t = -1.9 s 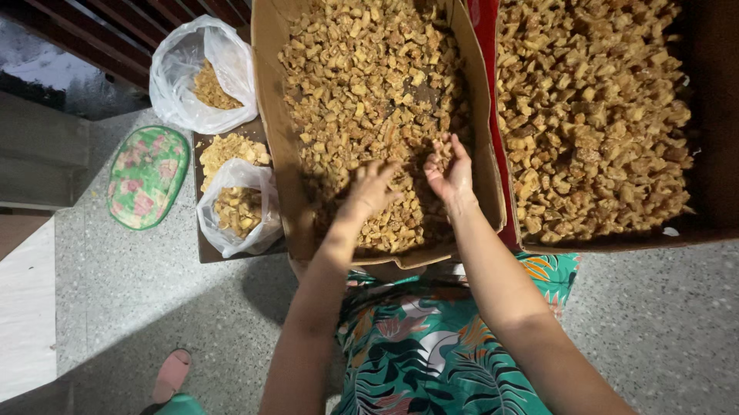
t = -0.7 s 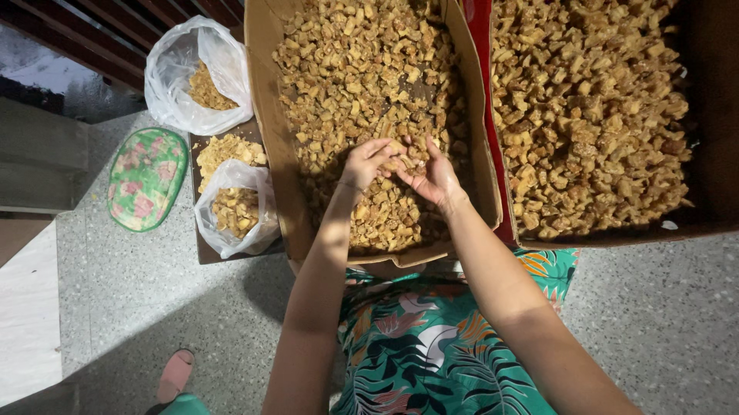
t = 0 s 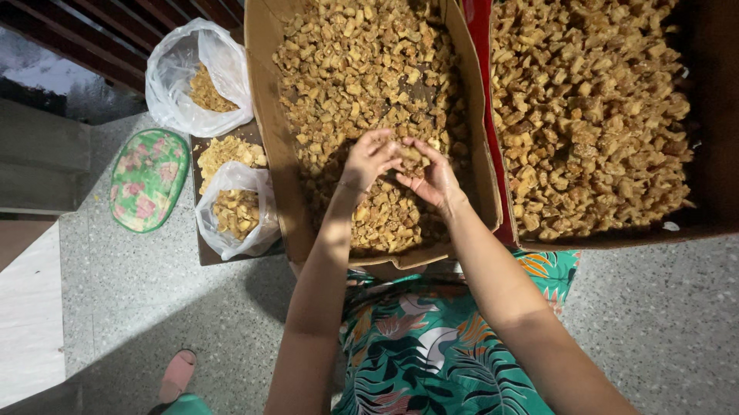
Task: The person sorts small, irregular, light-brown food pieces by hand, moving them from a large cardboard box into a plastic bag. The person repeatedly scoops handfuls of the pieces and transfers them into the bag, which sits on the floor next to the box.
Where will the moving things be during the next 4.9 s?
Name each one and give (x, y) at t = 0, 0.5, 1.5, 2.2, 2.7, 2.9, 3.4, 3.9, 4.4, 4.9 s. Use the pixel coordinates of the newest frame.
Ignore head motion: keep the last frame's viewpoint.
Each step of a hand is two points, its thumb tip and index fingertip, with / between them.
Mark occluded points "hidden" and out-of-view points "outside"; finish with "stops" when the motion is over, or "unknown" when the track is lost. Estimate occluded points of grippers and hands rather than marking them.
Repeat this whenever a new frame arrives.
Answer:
handful of light-brown food pieces: hidden hidden hidden hidden hidden hidden (404, 171) (413, 170) (440, 161) (440, 164)
left hand: (393, 141)/(392, 129) (388, 143)/(390, 150) (378, 142)/(380, 132) (366, 174)/(331, 138) (332, 142)/(335, 139) (348, 156)/(336, 140) (394, 174)/(408, 155) (400, 150)/(408, 134) (368, 147)/(366, 128) (393, 183)/(388, 147)
right hand: (421, 141)/(406, 141) (404, 154)/(398, 153) (433, 136)/(418, 133) (612, 64)/(633, 59) (418, 152)/(416, 149) (426, 157)/(425, 154) (430, 143)/(399, 151) (433, 142)/(401, 138) (467, 136)/(445, 133) (467, 145)/(443, 137)

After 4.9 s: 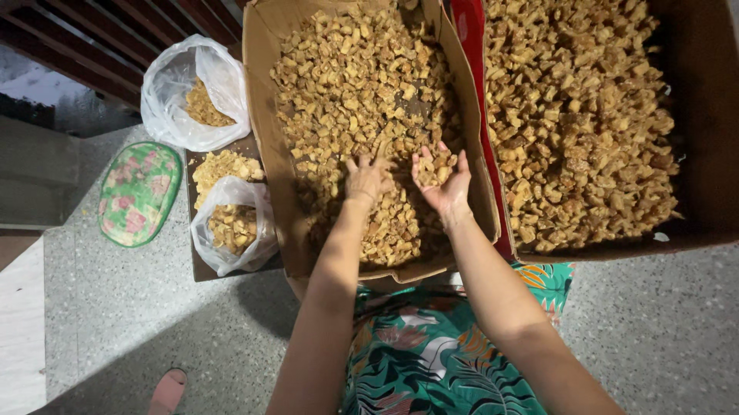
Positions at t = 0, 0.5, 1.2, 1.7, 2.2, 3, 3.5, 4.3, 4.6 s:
handful of light-brown food pieces: (436, 168) (426, 167) (424, 166) (426, 166) (423, 166) (421, 167) (422, 168) (434, 162) (577, 98)
left hand: (390, 186)/(386, 151) (414, 165)/(410, 159) (403, 153)/(412, 142) (412, 160)/(415, 147) (383, 140)/(398, 141) (387, 144)/(396, 141) (393, 149)/(397, 149) (371, 147)/(388, 149) (374, 149)/(383, 148)
right hand: (463, 150)/(440, 141) (452, 145)/(420, 137) (453, 139)/(422, 130) (447, 145)/(414, 139) (448, 144)/(422, 135) (447, 144)/(423, 138) (448, 145)/(423, 137) (462, 131)/(435, 129) (591, 64)/(589, 59)

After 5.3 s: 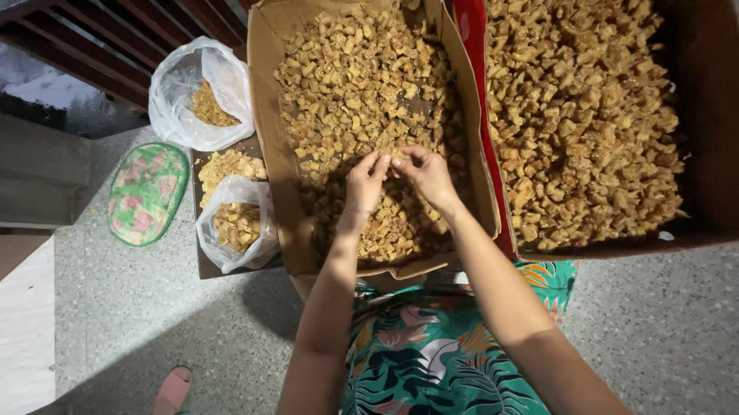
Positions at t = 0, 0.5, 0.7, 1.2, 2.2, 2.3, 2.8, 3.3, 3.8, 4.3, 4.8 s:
handful of light-brown food pieces: (393, 158) (399, 172) (400, 174) (417, 189) (414, 176) (414, 176) (416, 169) (434, 166) hidden hidden hidden
left hand: (385, 159)/(383, 148) (380, 154)/(390, 148) (389, 158)/(392, 153) (399, 156)/(400, 144) (404, 159)/(397, 153) (404, 160)/(399, 156) (385, 151)/(390, 153) (327, 169)/(320, 161) (347, 185)/(341, 167) (377, 172)/(378, 151) (385, 152)/(378, 130)
right hand: (395, 160)/(395, 151) (412, 157)/(405, 158) (408, 160)/(396, 162) (420, 155)/(408, 155) (414, 160)/(408, 157) (414, 161)/(406, 159) (426, 155)/(413, 149) (441, 139)/(432, 143) (596, 80)/(619, 65) (412, 161)/(400, 157) (444, 159)/(439, 164)

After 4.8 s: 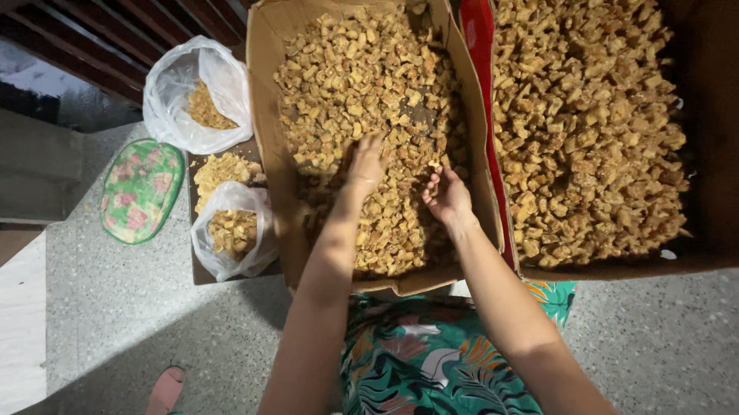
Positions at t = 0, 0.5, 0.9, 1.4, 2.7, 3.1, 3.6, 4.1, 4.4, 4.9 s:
handful of light-brown food pieces: hidden hidden (436, 174) (438, 174) (434, 171) (431, 168) (453, 167) (448, 168) (446, 169) (441, 174)
left hand: (387, 157)/(381, 134) (374, 163)/(379, 151) (381, 176)/(380, 154) (398, 232)/(393, 197) (406, 164)/(433, 147) (407, 159)/(416, 124) (416, 183)/(414, 162) (408, 201)/(402, 185) (391, 181)/(382, 178) (441, 156)/(443, 144)
right hand: (447, 166)/(441, 171) (438, 161)/(424, 165) (449, 150)/(429, 158) (456, 152)/(434, 159) (457, 150)/(425, 148) (458, 151)/(427, 144) (477, 150)/(456, 141) (478, 147)/(452, 140) (475, 150)/(445, 137) (467, 149)/(424, 145)

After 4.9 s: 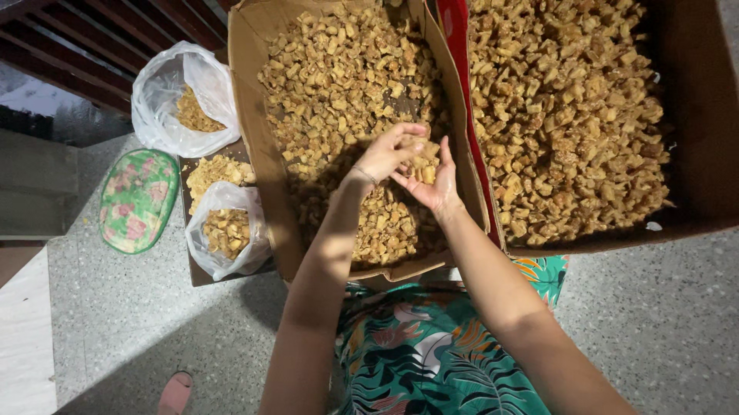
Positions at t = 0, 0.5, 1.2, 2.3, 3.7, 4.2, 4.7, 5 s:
handful of light-brown food pieces: (424, 161) (421, 164) (427, 159) (422, 164) (421, 164) (423, 172) (418, 165) (483, 112)
left hand: (421, 143)/(424, 131) (411, 134)/(419, 128) (342, 205)/(316, 180) (397, 154)/(407, 151) (368, 134)/(374, 126) (422, 140)/(427, 122) (340, 161)/(350, 158) (358, 171)/(364, 170)
right hand: (448, 135)/(406, 134) (447, 136)/(411, 133) (454, 137)/(427, 134) (447, 139)/(413, 134) (446, 138)/(419, 135) (439, 137)/(404, 136) (444, 136)/(417, 136) (516, 84)/(492, 92)

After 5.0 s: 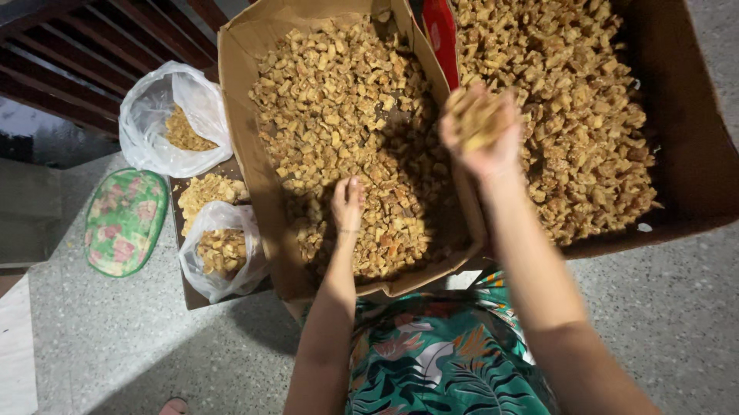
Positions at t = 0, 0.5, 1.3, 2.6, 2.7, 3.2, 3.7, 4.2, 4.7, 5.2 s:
handful of light-brown food pieces: (477, 118) (576, 51) hidden hidden hidden hidden hidden hidden hidden hidden
pile of light-brown food pieces: (349, 148) (349, 148) (349, 148) (316, 89) (318, 88) (317, 76) (300, 60) (328, 106) (336, 106) (308, 78)
left hand: (354, 179)/(360, 177) (359, 179)/(362, 176) (272, 102)/(263, 96) (278, 32)/(266, 26) (280, 28)/(264, 21) (317, 43)/(314, 49) (341, 120)/(338, 110) (282, 60)/(257, 38) (309, 82)/(305, 73) (318, 120)/(331, 111)
right hand: (508, 90)/(485, 98) (626, 40)/(612, 41) (385, 96)/(389, 80) (349, 17)/outside (345, 9)/outside (318, 53)/(332, 36) (348, 135)/(325, 105) (336, 21)/outside (313, 75)/(322, 51) (353, 110)/(353, 127)

